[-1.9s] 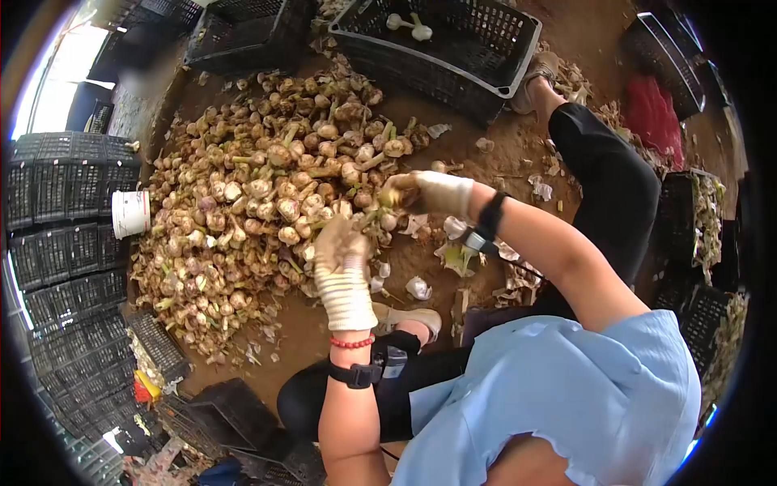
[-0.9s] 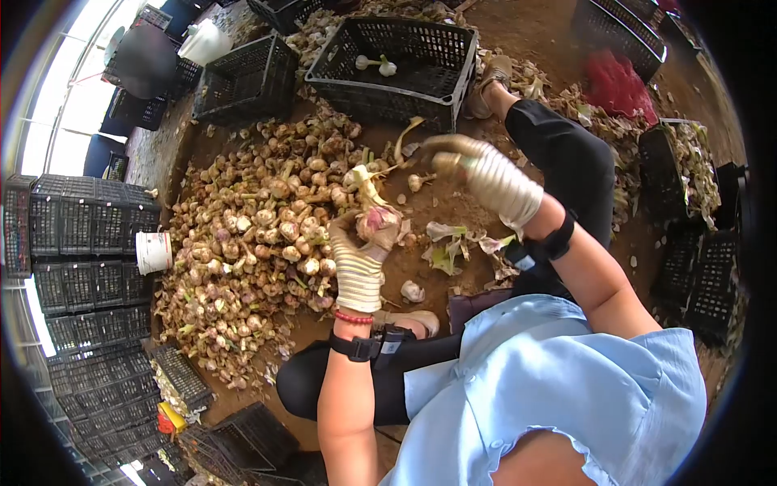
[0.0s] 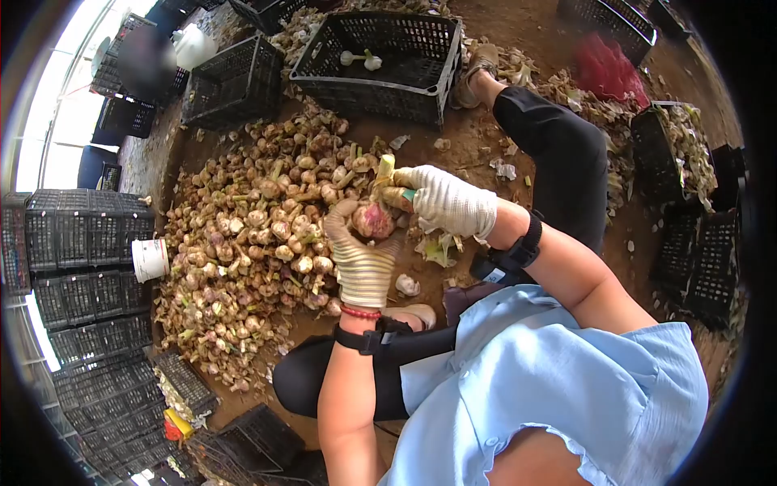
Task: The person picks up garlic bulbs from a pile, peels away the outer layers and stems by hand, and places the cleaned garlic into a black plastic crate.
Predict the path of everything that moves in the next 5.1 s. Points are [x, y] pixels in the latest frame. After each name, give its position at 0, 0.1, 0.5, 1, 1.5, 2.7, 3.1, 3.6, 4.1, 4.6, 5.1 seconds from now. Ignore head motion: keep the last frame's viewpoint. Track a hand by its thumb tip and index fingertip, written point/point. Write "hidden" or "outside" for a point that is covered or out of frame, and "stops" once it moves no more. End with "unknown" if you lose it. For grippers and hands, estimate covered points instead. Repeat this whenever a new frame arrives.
purple-tinged garlic bulb: [373, 219] [371, 215] [376, 218] [347, 224] [367, 209] [395, 48] [388, 65] stops
small green-handled knife: [408, 194] [412, 192] [420, 192] [406, 207] [393, 220] [390, 116] [397, 155] [407, 220] [434, 195] [414, 200] [429, 198]
left hand: [409, 225]/[353, 191] [412, 226]/[352, 195] [341, 214]/[357, 213] [312, 215]/[323, 213] [376, 236]/[365, 217] [310, 219]/[286, 209] [299, 239]/[292, 233] [396, 238]/[365, 210] [397, 234]/[359, 196] [393, 238]/[354, 198] [344, 213]/[384, 204]
right hand: [381, 196]/[381, 203] [388, 194]/[384, 195] [395, 198]/[388, 206] [445, 203]/[438, 203] [390, 217]/[383, 199] [370, 117]/[373, 103] [384, 225]/[382, 219] [405, 216]/[381, 207] [410, 200]/[390, 187] [388, 201]/[384, 203] [402, 208]/[387, 210]

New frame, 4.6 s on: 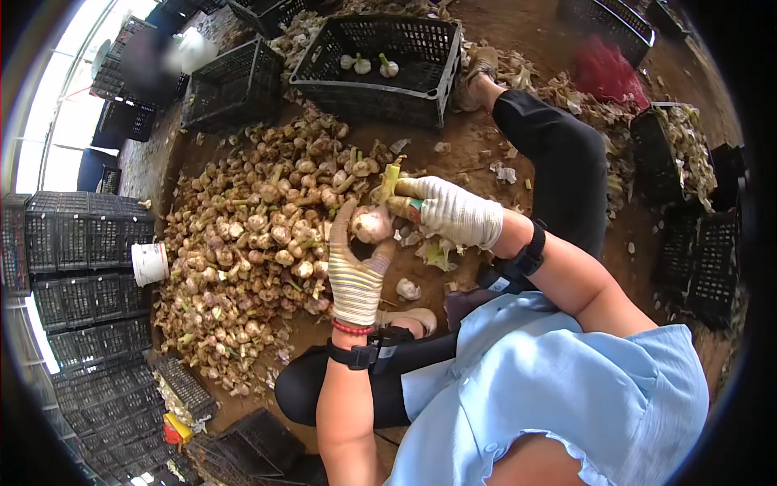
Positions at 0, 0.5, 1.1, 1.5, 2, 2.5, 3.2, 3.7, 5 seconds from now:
pinkish garlic bulb: [370, 224] [374, 226] [377, 222] [357, 210] [361, 208] [370, 205] [383, 66] [389, 56] [389, 56]
small garlic bulb: hidden hidden hidden hidden hidden hidden hidden [344, 170] [348, 213]
small green-handled knife: [415, 204] [430, 202] [445, 217] [407, 218] [414, 198] [402, 202] [383, 79] hidden [391, 191]
left hand: [394, 242]/[355, 203] [344, 217]/[385, 208] [343, 215]/[348, 216] [361, 229]/[349, 214] [367, 234]/[366, 217] [378, 231]/[379, 212] [336, 229]/[318, 212] [325, 231]/[317, 225] [366, 222]/[332, 196]
right hand: [389, 206]/[385, 207] [403, 212]/[388, 214] [431, 218]/[416, 213] [389, 210]/[383, 185] [400, 188]/[401, 179] [399, 187]/[398, 179] [358, 74]/[356, 59] [342, 173]/[344, 168] [362, 194]/[353, 196]

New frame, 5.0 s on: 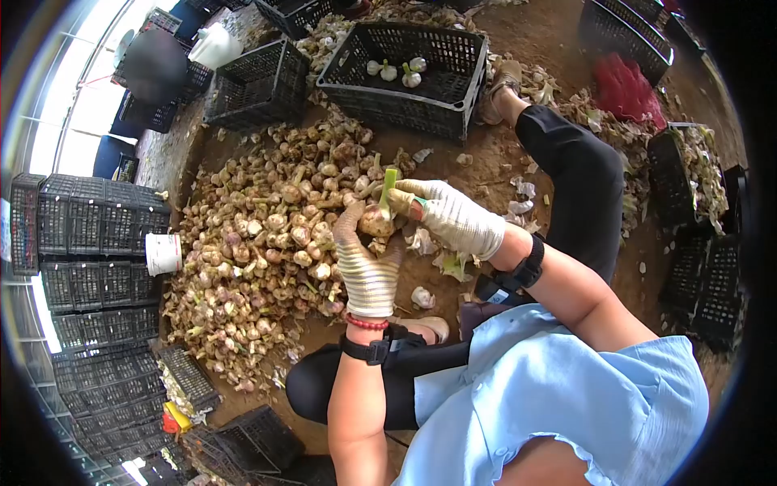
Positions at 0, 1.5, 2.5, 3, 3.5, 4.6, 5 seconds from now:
small garlic bulb: [375, 220] [390, 213] [426, 221] [221, 86] [239, 103] hidden hidden
small garlic bulb: hidden hidden [370, 166] [374, 166] [342, 187] [389, 241] [392, 222]
small green-handled knife: [420, 202] [456, 220] hidden hidden hidden [422, 218] [421, 209]
left hand: [393, 230]/[362, 203] [379, 224]/[370, 216] [360, 232]/[328, 217] [324, 243]/[308, 237] [372, 235]/[337, 210] [397, 245]/[376, 223] [402, 236]/[378, 212]
right hand: [393, 203]/[383, 204] [440, 215]/[433, 186] [413, 233]/[425, 223] [382, 159]/[382, 152] [366, 178]/[355, 203] [398, 212]/[381, 216] [396, 203]/[386, 213]

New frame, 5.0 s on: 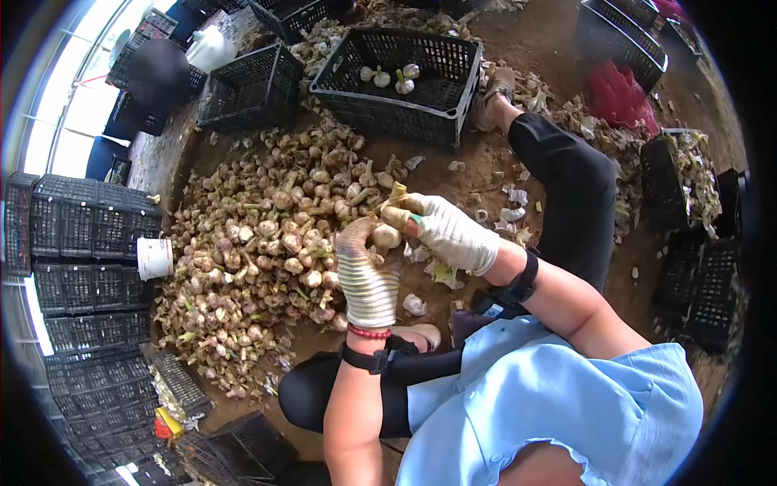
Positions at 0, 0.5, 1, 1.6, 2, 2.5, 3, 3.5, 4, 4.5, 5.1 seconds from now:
small garlic bulb: [385, 234] [382, 219] [384, 216] [375, 225] [374, 218] [372, 218] [378, 220] [399, 214] [383, 212] [364, 217] [376, 217]
small green-handled knife: [414, 219] [419, 214] [420, 219] [426, 232] [402, 224] [398, 237] [433, 229] [423, 211] [438, 203] [447, 224] [409, 211]
left hand: [394, 245]/[370, 222] [395, 235]/[372, 219] [358, 223]/[351, 222] [370, 240]/[357, 234] [370, 254]/[370, 240] [383, 248]/[384, 235] [369, 248]/[359, 242] [379, 243]/[371, 240] [361, 235]/[353, 227] [341, 237]/[338, 225] [356, 240]/[356, 231]
right hand: [389, 213]/[378, 223] [398, 213]/[393, 214] [402, 219]/[399, 218] [409, 228]/[403, 204] [399, 215]/[400, 206] [395, 231]/[396, 217] [419, 223]/[416, 201] [416, 209]/[417, 198] [427, 207]/[404, 176] [432, 238]/[421, 220] [389, 209]/[389, 212]

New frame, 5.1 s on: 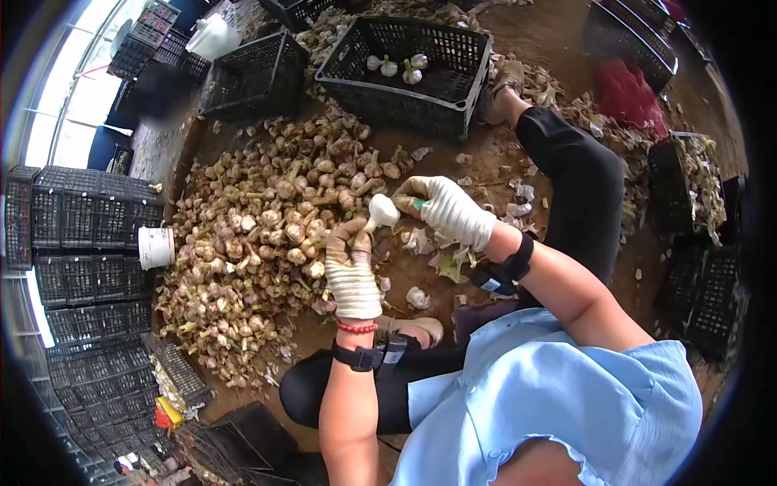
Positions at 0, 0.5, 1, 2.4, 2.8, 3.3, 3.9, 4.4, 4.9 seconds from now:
small garlic bulb: [384, 210] [391, 245] [209, 93] [237, 103] hidden hidden hidden hidden hidden
small green-handled knife: [416, 204] [421, 249] hidden [403, 213] [410, 220] [428, 225] [444, 242] [441, 236] [438, 231]
left hand: [362, 233]/[361, 224] [385, 249]/[379, 240] [330, 248]/[308, 239] [385, 244]/[361, 219] [392, 250]/[362, 223] [356, 235]/[367, 218] [350, 231]/[360, 229] [305, 252]/[307, 239] [332, 241]/[336, 234]
right hand: [396, 202]/[396, 205] [408, 257]/[376, 226] [288, 104]/[290, 91] [375, 214]/[366, 214] [386, 226]/[373, 217] [402, 233]/[390, 231] [430, 251]/[413, 249] [440, 246]/[417, 231] [440, 232]/[440, 227]

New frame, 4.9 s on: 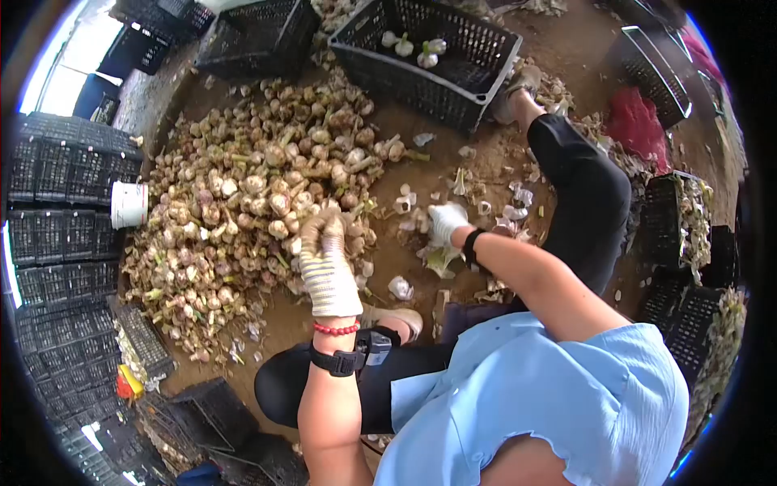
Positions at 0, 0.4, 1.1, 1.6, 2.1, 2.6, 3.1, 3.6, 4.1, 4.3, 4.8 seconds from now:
green-stemmed garlic bulb: hidden [417, 222] [409, 218] [407, 225] [422, 227] [419, 203] [408, 220] [415, 218] [423, 217] [433, 233] [428, 225]
small green-handled knife: [452, 226] [449, 221] [462, 212] [469, 216] [473, 216] [456, 215] [479, 222] [439, 223] [446, 239] [478, 183] [478, 194]
left hand: [333, 220]/[338, 213] [418, 238]/[395, 191] [412, 232]/[390, 201] [417, 235]/[394, 207] [432, 243]/[420, 211] [404, 221]/[386, 193] [395, 224]/[389, 218] [402, 245]/[406, 232] [410, 250]/[418, 231] [411, 250]/[419, 241] [402, 253]/[408, 241]
right hand: [433, 223]/[433, 218] [444, 219]/[417, 203] [444, 205]/[407, 185] [442, 216]/[420, 220] [449, 229]/[432, 220] [446, 221]/[428, 208] [477, 216]/[467, 195] [439, 205]/[443, 195] [444, 227]/[439, 206] [477, 172]/[480, 167] [477, 197]/[473, 189]

